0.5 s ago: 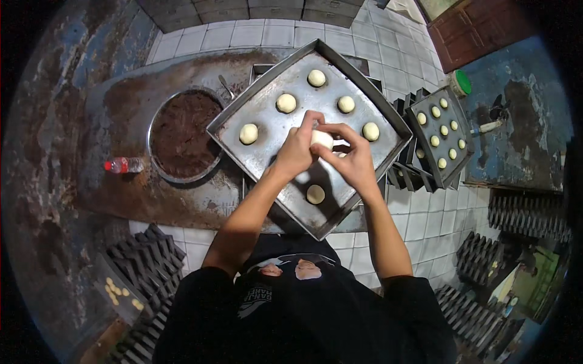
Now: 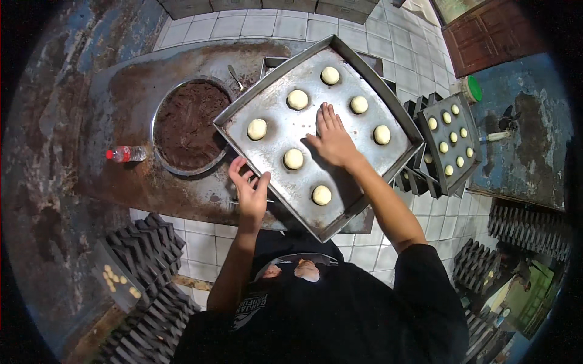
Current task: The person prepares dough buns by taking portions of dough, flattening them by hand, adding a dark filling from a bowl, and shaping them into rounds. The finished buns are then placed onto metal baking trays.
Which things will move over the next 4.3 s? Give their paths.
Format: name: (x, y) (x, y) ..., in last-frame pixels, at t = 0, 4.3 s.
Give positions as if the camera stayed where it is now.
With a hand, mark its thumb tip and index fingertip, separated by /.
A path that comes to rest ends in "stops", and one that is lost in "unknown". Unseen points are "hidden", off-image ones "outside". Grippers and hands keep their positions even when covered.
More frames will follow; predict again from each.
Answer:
square metal baking tray: (321, 135) (454, 145)
pale dough ball: (326, 130) (456, 146)
left hand: (268, 174)/(241, 156) outside
right hand: (310, 134)/(322, 111) outside

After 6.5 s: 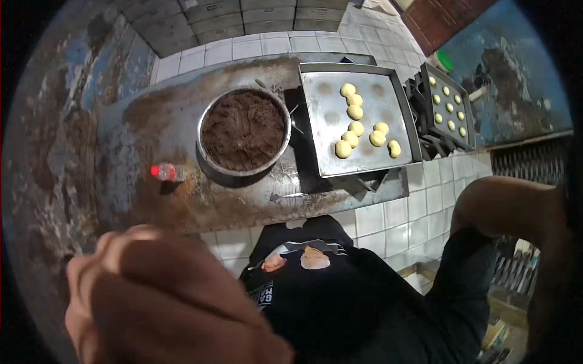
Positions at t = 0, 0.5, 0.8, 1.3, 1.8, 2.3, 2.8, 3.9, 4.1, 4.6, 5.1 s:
pale dough ball: (394, 148) (394, 148) (394, 148) (394, 148) (391, 152) (391, 145) (298, 195) (200, 192) (205, 187) (221, 178) (291, 195)
metal fork: (288, 196) (288, 196) (288, 196) hidden hidden hidden hidden (250, 162) (254, 166) (280, 184) hidden
left hand: outside outside outside (316, 328)/(317, 314) (336, 195)/(334, 187) (375, 132)/(381, 145) (311, 186)/(297, 167) (208, 193)/(203, 189) (215, 191)/(207, 184) (235, 180)/(228, 176) (297, 215)/(292, 199)
right hand: (482, 217)/(491, 224) (489, 227)/(493, 234) (497, 240)/(503, 246) (451, 151)/(454, 137) (388, 151)/(389, 146) (389, 146)/(387, 140) (297, 169)/(296, 170) (257, 167)/(250, 163) (260, 167)/(253, 162) (288, 196)/(281, 185) (298, 205)/(287, 182)

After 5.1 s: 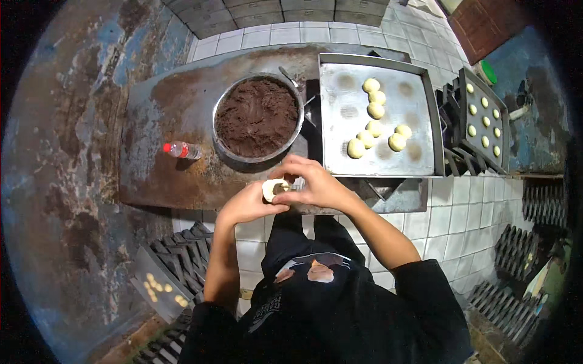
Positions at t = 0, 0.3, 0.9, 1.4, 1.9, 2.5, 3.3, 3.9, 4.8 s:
pale dough ball: (276, 190) (302, 191) (253, 190) (208, 181) (222, 152) (364, 146) (349, 115) stops
left hand: (285, 211)/(284, 194) (310, 210)/(310, 185) (248, 181)/(264, 172) (211, 167)/(220, 155) (244, 151)/(235, 133) (386, 157)/(377, 107) (320, 139)/(296, 110) (337, 112)/(330, 96) (395, 159)/(394, 154)
right hand: (280, 202)/(272, 176) (310, 196)/(308, 183) (246, 211)/(245, 177) (201, 205)/(198, 163) (237, 165)/(241, 148) (366, 156)/(363, 141) (336, 124)/(339, 105) (424, 151)/(422, 148) (388, 136)/(386, 131)

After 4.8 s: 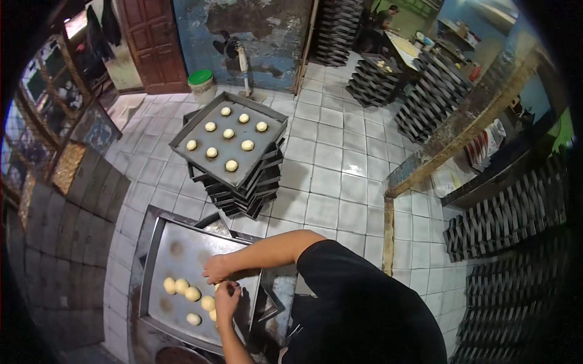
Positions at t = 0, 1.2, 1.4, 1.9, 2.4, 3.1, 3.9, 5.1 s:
metal fork: outside outside outside (260, 360) (260, 360) outside outside outside
left hand: (240, 287)/(236, 286) outside outside outside outside outside outside outside
right hand: (219, 280)/(214, 280) outside outside (263, 357)/(257, 356) (269, 359)/(261, 359) outside outside outside

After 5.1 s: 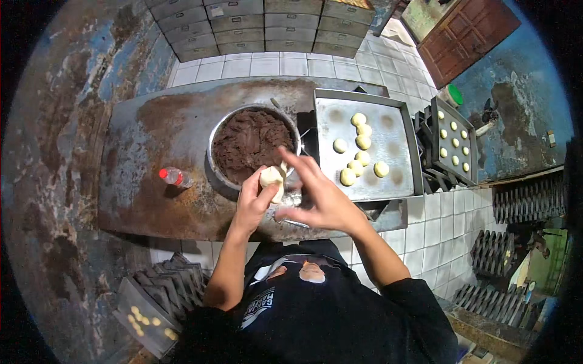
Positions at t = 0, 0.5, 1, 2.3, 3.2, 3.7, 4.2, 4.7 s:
pale dough ball: (272, 182) (326, 163) (361, 154) (399, 175) stops
pale dough ball: (381, 169) (381, 169) (381, 169) (381, 171) (279, 162) (260, 196) (210, 216) (201, 218)
metal fork: (293, 223) (293, 223) (293, 223) (293, 223) (293, 223) (293, 223) (280, 217) (269, 194)
left hand: (277, 187)/(281, 180) (350, 155)/(341, 137) (403, 151)/(393, 129) (432, 228)/(436, 209) (258, 143)/(276, 153) (276, 193)/(272, 176) (219, 217)/(210, 208) (212, 219)/(201, 210)
right hand: (283, 208)/(281, 154) (355, 165)/(345, 154) (408, 179)/(401, 167) (380, 176)/(377, 170) (282, 174)/(283, 159) (261, 170)/(260, 166) (288, 225)/(287, 220) (286, 198)/(279, 189)

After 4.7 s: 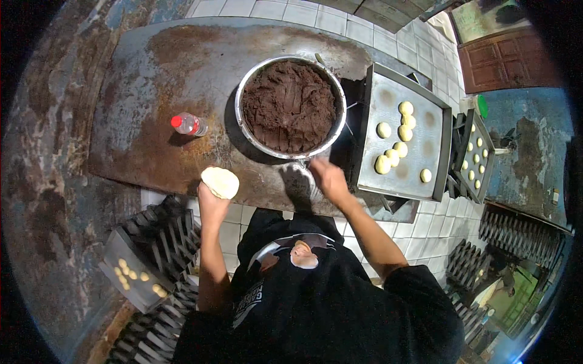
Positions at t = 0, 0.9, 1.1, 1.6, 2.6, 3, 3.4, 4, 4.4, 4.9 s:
pale dough ball: (220, 182) (258, 165) (259, 158) (277, 179) (293, 182) (289, 188) (284, 188) (305, 194) (368, 168) (460, 190)
metal fork: (301, 164) (274, 162) (279, 160) (292, 173) (310, 191) (310, 191) (310, 191) (310, 191) (310, 191) hidden
left hand: (233, 185)/(220, 171) (266, 170)/(258, 159) (266, 164)/(258, 154) (285, 189)/(281, 173) (283, 174)/(293, 161) (293, 190)/(294, 173) (275, 178)/(280, 161) (297, 177)/(303, 161) (371, 164)/(359, 139) (471, 201)/(476, 173)
right hand: (317, 171)/(312, 160) (295, 178)/(279, 163) (297, 189)/(283, 168) (286, 210)/(289, 160) (295, 202)/(295, 171) (304, 190)/(299, 173) (283, 211)/(281, 172) (305, 220)/(306, 173) (379, 177)/(373, 160) (445, 198)/(445, 178)

